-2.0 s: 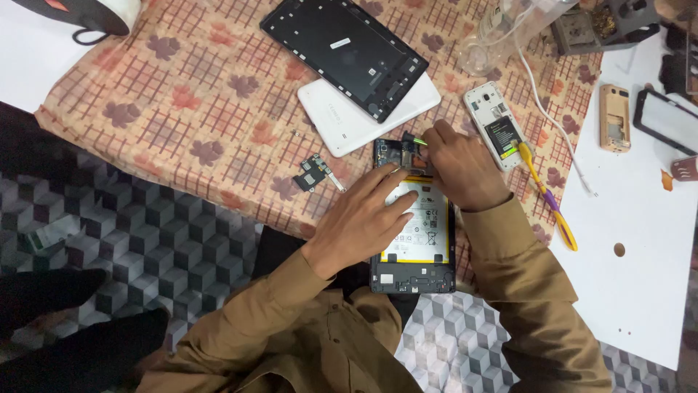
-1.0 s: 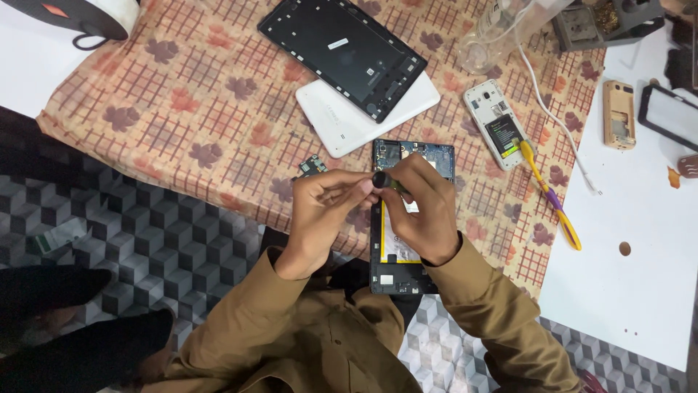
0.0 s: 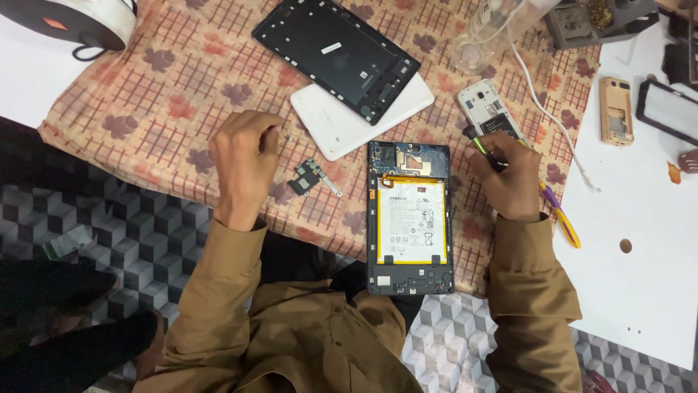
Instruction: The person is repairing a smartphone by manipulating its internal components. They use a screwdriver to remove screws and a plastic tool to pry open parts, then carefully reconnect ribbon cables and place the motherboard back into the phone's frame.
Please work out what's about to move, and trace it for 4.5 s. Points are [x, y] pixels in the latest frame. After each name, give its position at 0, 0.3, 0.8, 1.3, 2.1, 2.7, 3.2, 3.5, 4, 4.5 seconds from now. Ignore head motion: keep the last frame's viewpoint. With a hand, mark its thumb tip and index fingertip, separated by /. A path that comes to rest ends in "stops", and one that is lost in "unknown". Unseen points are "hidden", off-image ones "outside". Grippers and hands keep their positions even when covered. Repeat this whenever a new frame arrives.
green and black screwdriver: [487, 155] [487, 158] [477, 156] hidden hidden hidden [457, 148] stops
left hand: [271, 130]/[276, 119] [274, 127]/[276, 116] [370, 189]/[370, 178] [394, 212]/[393, 180] [391, 210]/[389, 190] [382, 198]/[379, 177] [369, 195]/[369, 171] [348, 199]/[366, 154] [369, 187]/[371, 160] [375, 192]/[373, 167]
right hand: [472, 152]/[476, 149] [473, 155]/[478, 150] [471, 157]/[480, 149] [438, 183]/[435, 149] [440, 166]/[427, 147] [445, 184]/[439, 148] [459, 158]/[453, 152] [465, 175]/[450, 158] [479, 175]/[460, 161] [460, 172]/[456, 161]

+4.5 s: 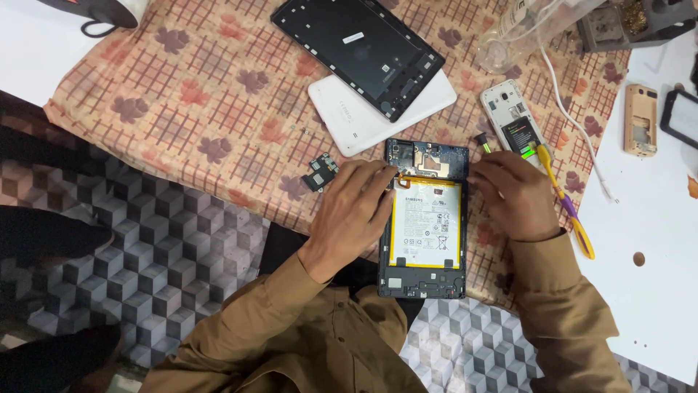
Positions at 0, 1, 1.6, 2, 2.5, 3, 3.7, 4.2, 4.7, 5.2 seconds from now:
blue motherboard: [428, 159] [421, 158] [422, 157] [420, 155] [414, 149] [407, 150] [400, 152] [411, 149] [412, 150] [406, 160]
left hand: [390, 192]/[390, 167] [393, 193]/[390, 167] [393, 195]/[392, 169] [393, 192]/[391, 168] [391, 192]/[389, 168] [391, 192]/[389, 167] [391, 192]/[388, 166] [390, 192]/[387, 165] [389, 192]/[386, 167] [392, 196]/[380, 148]
right hand: [478, 177]/[475, 165] [447, 179]/[438, 149] [435, 164]/[428, 146] [427, 162]/[418, 145] [404, 152]/[394, 138] [399, 143]/[397, 135] [395, 139]/[399, 136] [398, 148]/[399, 136] [396, 149]/[393, 136] [414, 171]/[391, 145]

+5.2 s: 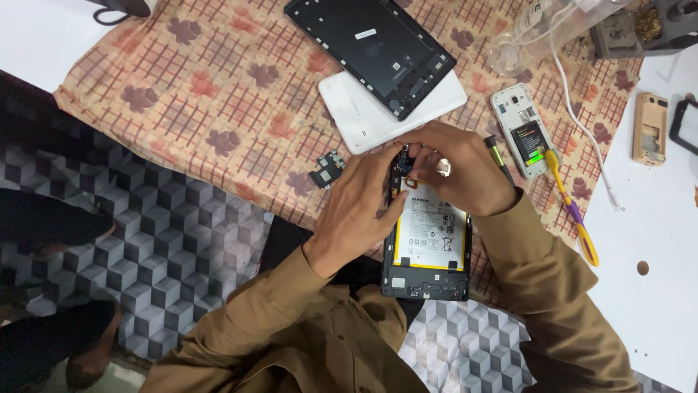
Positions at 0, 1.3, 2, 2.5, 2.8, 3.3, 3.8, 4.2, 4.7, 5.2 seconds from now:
blue motherboard: [419, 159] [428, 157] [430, 157] [430, 164] [434, 182] [439, 208] [433, 188] [454, 173] [467, 156] [458, 150]
yellow and purple toothbrush: [571, 207] [571, 207] [571, 207] [571, 207] [571, 207] [571, 207] [571, 207] [571, 207] [577, 213] [527, 200]
left hand: [402, 195]/[393, 146] [401, 194]/[401, 162] [401, 195]/[401, 160] [405, 200]/[402, 146] [401, 195]/[407, 175] [411, 217]/[408, 206] [394, 141]/[459, 155] [447, 136]/[497, 146] [454, 102]/[512, 125] [440, 84]/[505, 124]
right hand: [424, 171]/[403, 143] [442, 150]/[436, 140] [448, 147]/[433, 132] [455, 184]/[446, 158] [464, 191]/[453, 177] [479, 208]/[492, 182] [478, 189]/[483, 160] [485, 178]/[509, 149] [567, 205]/[572, 195] [526, 198]/[517, 176]

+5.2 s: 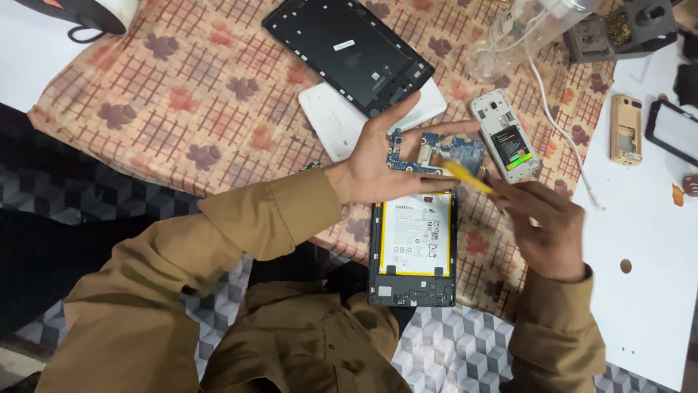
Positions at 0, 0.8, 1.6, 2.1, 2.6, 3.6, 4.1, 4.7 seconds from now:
blue motherboard: [435, 154] [426, 154] [421, 146] [432, 161] [429, 150] [431, 164] [428, 170] [425, 166]
yellow and purple toothbrush: [506, 201] [509, 199] [481, 206] [451, 196] [422, 218] [459, 214] [457, 211] [463, 209]
left hand: [414, 91]/[479, 127] [413, 90]/[473, 133] [411, 100]/[468, 126] [412, 90]/[474, 152] [394, 79]/[472, 124] [403, 83]/[478, 148] [413, 90]/[479, 159] [403, 84]/[471, 144]
right hand: [506, 199]/[495, 178] [500, 199]/[500, 196] [485, 208]/[484, 213] [449, 196]/[454, 198] [423, 218]/[429, 216] [458, 214]/[458, 217] [457, 212]/[457, 213] [470, 212]/[463, 209]

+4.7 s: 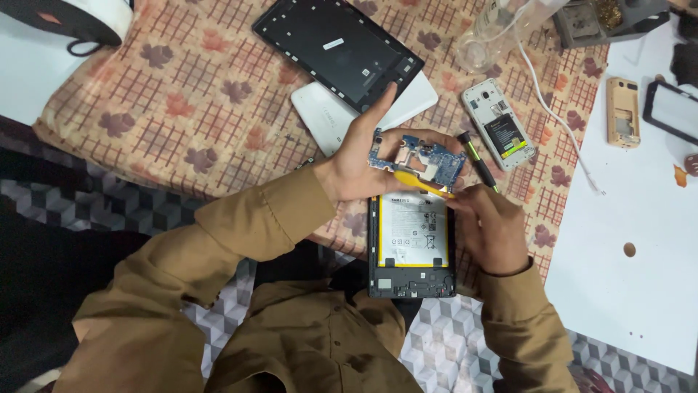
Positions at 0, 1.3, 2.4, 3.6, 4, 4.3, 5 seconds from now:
blue motherboard: [417, 160] [421, 186] [434, 158] [455, 142] [453, 142] [414, 110] [393, 109]
yellow and purple toothbrush: [459, 202] [460, 186] [499, 162] [513, 157] [515, 155] [501, 190] [492, 186]
left hand: [389, 79]/[462, 136] [409, 103]/[475, 155] [402, 101]/[466, 138] [420, 135]/[423, 119] [427, 155]/[435, 136] [384, 123]/[392, 110] [364, 123]/[373, 97]
right hand: [466, 205]/[459, 202] [466, 185]/[469, 183] [464, 171]/[475, 178] [480, 159]/[490, 167] [481, 158]/[490, 164] [495, 192]/[485, 179] [486, 190]/[474, 178]

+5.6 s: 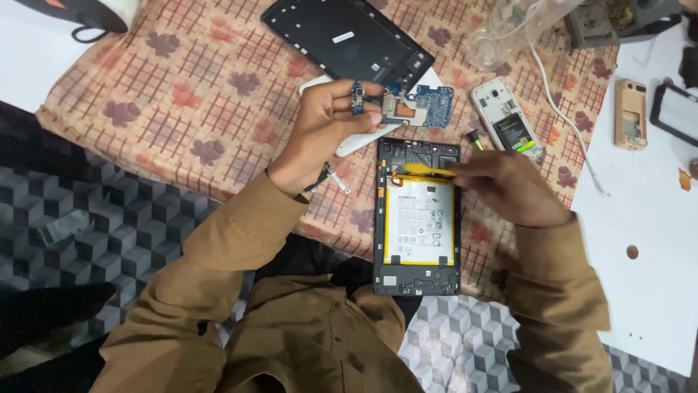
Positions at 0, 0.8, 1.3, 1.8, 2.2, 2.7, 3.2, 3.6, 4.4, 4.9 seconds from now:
yellow and purple toothbrush: [467, 175] [456, 150] [447, 162] [469, 161] [590, 191] [561, 209] stops
right hand: [461, 182]/[452, 173] [459, 159]/[433, 145] [439, 169]/[428, 158] [458, 169]/[451, 153] [582, 193]/[591, 185] [497, 182]/[492, 166] [403, 183]/[373, 167] [397, 171]/[371, 162] [412, 156]/[398, 146] [426, 162]/[441, 106]

